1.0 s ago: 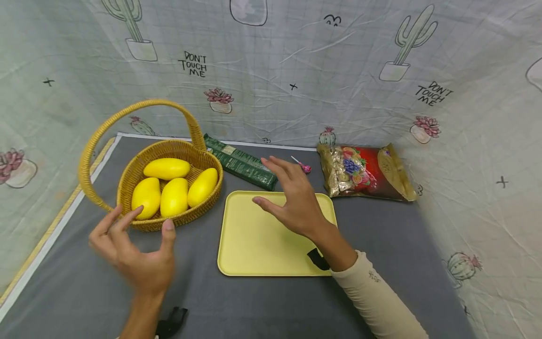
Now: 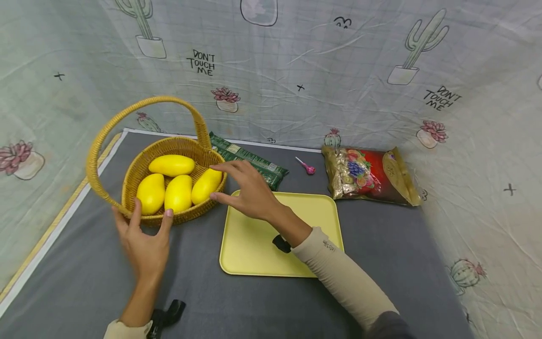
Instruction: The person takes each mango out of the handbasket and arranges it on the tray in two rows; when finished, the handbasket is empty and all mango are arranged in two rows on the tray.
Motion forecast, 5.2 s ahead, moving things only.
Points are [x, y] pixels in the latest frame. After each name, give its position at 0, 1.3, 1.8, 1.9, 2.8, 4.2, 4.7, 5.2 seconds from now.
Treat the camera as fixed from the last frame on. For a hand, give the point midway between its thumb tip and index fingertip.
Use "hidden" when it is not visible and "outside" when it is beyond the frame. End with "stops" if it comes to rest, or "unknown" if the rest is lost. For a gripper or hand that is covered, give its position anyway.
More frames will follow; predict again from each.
yellow mango: [206, 186] [202, 187] [202, 187] [202, 186] [220, 168] [256, 202] [257, 205] [256, 199]
left hand: [150, 205] [159, 210] [160, 214] stops
right hand: [208, 183] [195, 188] [195, 187] [195, 185] [213, 167] [249, 201] [256, 203] [252, 199]

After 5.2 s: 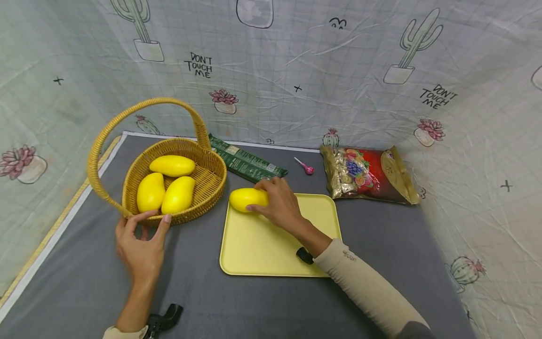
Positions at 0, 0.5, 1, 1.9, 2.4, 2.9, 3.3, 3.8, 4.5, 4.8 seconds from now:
yellow mango: [172, 166] [172, 166] [172, 166] [171, 164] [171, 165] [170, 165] [169, 162] [175, 159] [214, 168] [239, 173]
right hand: [249, 199] [243, 189] [204, 171] [168, 160] [168, 160] [169, 163] [170, 159] [176, 159] [217, 169] [243, 175]

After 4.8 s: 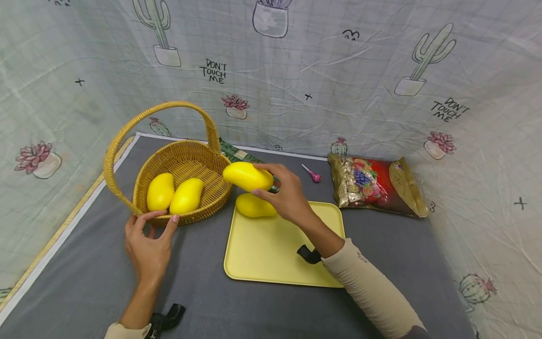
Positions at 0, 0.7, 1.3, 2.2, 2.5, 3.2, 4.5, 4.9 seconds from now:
yellow mango: [248, 176] [292, 191] [307, 209] stops
right hand: [252, 179] [296, 195] [312, 212] [307, 208] [291, 200] [236, 192] [180, 195] [178, 201]

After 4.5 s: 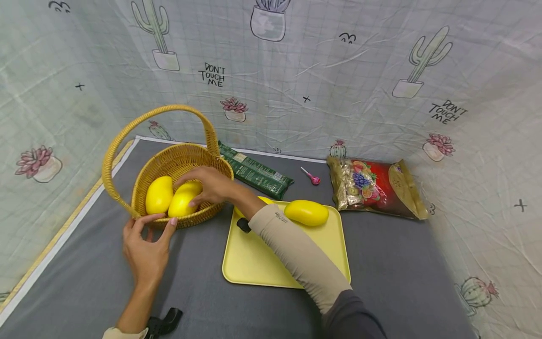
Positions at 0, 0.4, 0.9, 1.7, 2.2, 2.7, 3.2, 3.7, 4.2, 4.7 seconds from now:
yellow mango: [184, 200] [183, 201] [183, 198] [192, 184] [209, 194] [232, 214] [248, 234] [252, 239] stops
right hand: [179, 197] [176, 204] [177, 200] [187, 183] [205, 193] [227, 213] [243, 235] [245, 237] [241, 236] [232, 227]

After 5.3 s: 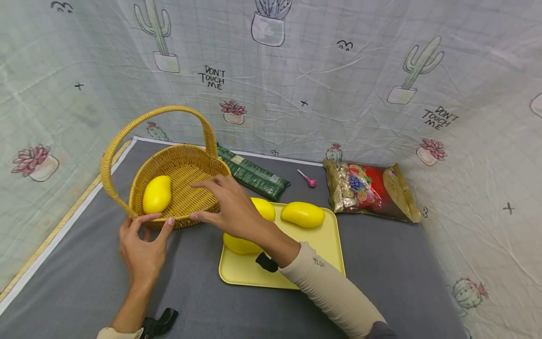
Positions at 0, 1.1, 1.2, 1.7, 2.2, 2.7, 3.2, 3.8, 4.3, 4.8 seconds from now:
yellow mango: [157, 195] [157, 194] [156, 194] [156, 196] [162, 189] [169, 181] [182, 189] [227, 202] [259, 218] [285, 227]
right hand: [188, 202] [150, 184] [149, 185] [146, 189] [152, 183] [158, 177] [174, 187] [222, 204] [256, 221] [282, 232]

